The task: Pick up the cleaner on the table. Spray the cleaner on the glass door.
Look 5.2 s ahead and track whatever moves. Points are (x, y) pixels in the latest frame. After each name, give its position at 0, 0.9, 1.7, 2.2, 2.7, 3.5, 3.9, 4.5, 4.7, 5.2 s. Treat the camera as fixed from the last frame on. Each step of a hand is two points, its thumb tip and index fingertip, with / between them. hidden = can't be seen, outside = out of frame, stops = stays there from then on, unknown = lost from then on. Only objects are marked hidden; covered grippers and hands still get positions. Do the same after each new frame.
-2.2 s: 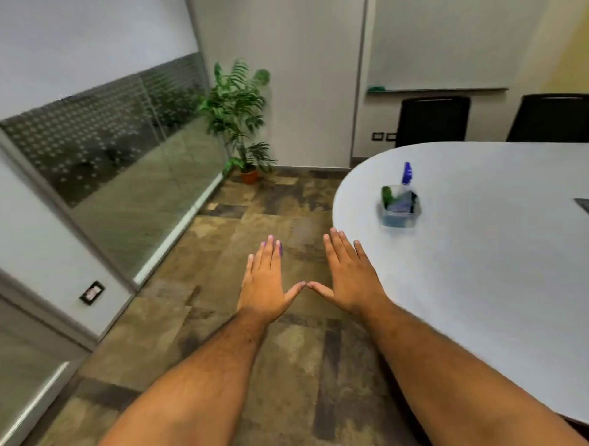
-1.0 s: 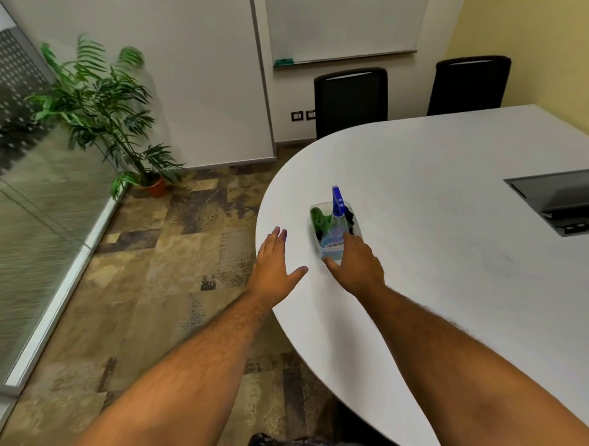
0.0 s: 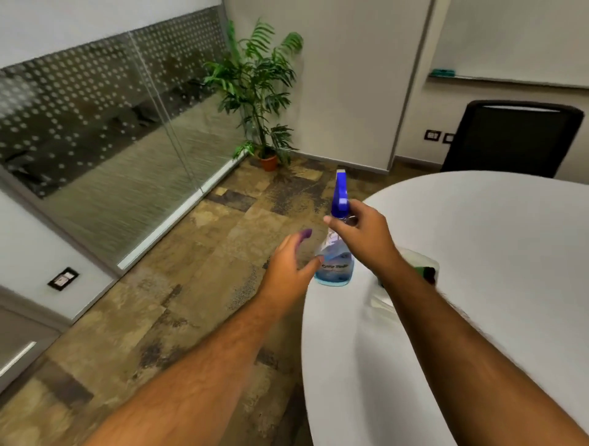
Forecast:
spray bottle with blue nozzle: (337, 241) outside outside outside outside outside outside outside outside outside
left hand: (321, 256)/(312, 231) outside outside outside unknown
right hand: (326, 217)/(333, 208) outside outside unknown

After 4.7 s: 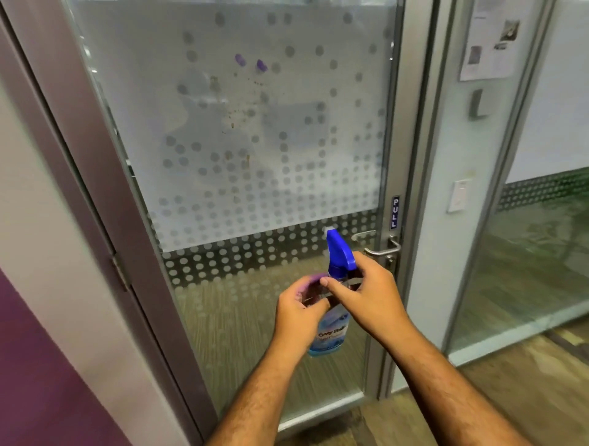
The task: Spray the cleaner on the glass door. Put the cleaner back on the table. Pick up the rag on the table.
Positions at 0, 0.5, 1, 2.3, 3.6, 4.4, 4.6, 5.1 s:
spray bottle with blue nozzle: (333, 305) outside outside hidden hidden hidden hidden hidden
left hand: (328, 303)/(331, 278) outside outside unknown
right hand: (329, 285)/(338, 273) outside unknown

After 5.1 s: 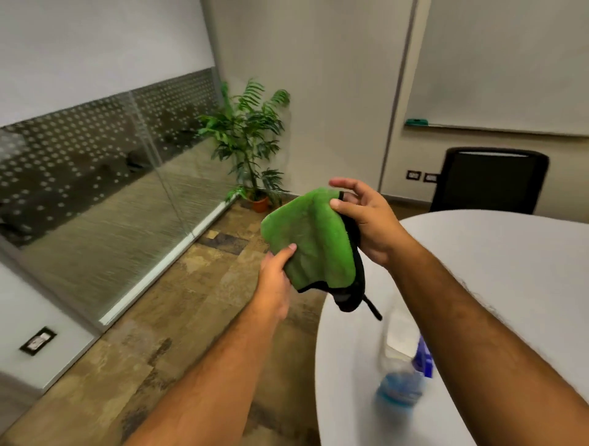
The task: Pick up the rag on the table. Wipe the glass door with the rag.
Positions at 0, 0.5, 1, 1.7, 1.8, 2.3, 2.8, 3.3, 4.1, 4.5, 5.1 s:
green rag with black trim: (316, 244) (65, 331) outside outside outside outside outside hidden hidden hidden hidden
left hand: (295, 246)/(293, 238) (15, 319)/(20, 316) outside unknown
right hand: (334, 201)/(329, 188) (67, 324)/(50, 322) outside outside outside unknown

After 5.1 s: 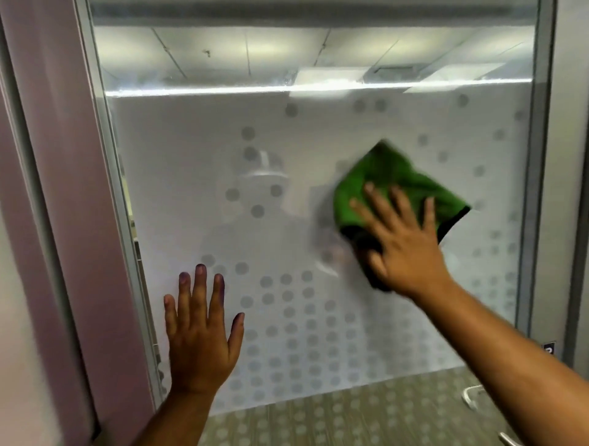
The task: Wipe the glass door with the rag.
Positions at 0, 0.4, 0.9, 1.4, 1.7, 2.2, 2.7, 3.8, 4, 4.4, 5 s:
green rag with black trim: (396, 204) (360, 175) (382, 420) outside outside outside (349, 329) outside outside (324, 428) (241, 200)
left hand: (239, 310)/(213, 273) (240, 310)/(216, 274) (246, 360)/(231, 322) (248, 362)/(231, 326) (247, 362)/(229, 326) (246, 361)/(230, 325) (239, 350)/(224, 303) (239, 323)/(202, 292) (241, 327)/(203, 295) (236, 350)/(210, 309) (218, 276)/(191, 242)
right hand: (363, 238)/(357, 191) (299, 216)/(324, 173) (331, 442)/(364, 399) outside outside outside (299, 338)/(340, 322) (342, 438)/outside outside (311, 393)/(314, 404) (254, 256)/(235, 211)

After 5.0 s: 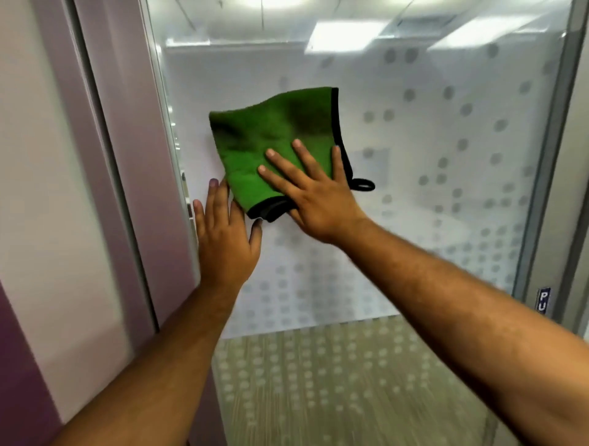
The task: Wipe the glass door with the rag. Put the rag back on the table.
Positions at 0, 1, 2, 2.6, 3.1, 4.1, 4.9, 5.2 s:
green rag with black trim: (279, 147) (344, 119) (317, 237) (326, 338) outside hidden hidden hidden
left hand: (256, 216)/(233, 186) (270, 228)/(244, 194) (250, 310)/(228, 264) (292, 378)/(274, 338) outside unknown
right hand: (288, 199)/(273, 158) (304, 156)/(322, 113) (282, 265)/(292, 232) (335, 336)/(322, 323) outside unknown

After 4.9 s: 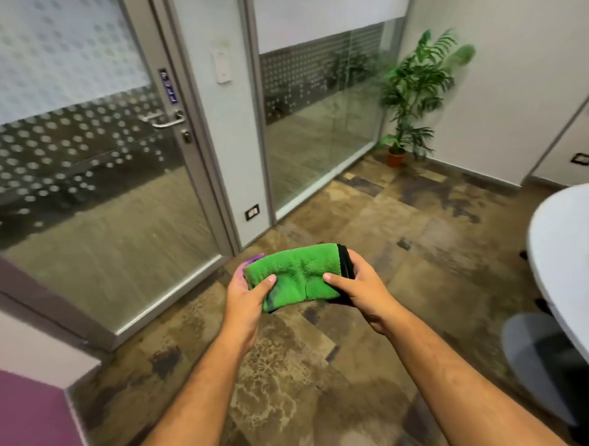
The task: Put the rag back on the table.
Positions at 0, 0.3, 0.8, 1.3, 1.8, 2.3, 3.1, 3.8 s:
green rag with black trim: (297, 276) (378, 278) (588, 314) outside outside outside outside outside
left hand: (271, 282)/(264, 261) (369, 283)/(359, 270) outside/(577, 298) outside outside outside outside outside
right hand: (324, 278)/(327, 257) (424, 284)/(428, 266) outside outside outside outside outside outside

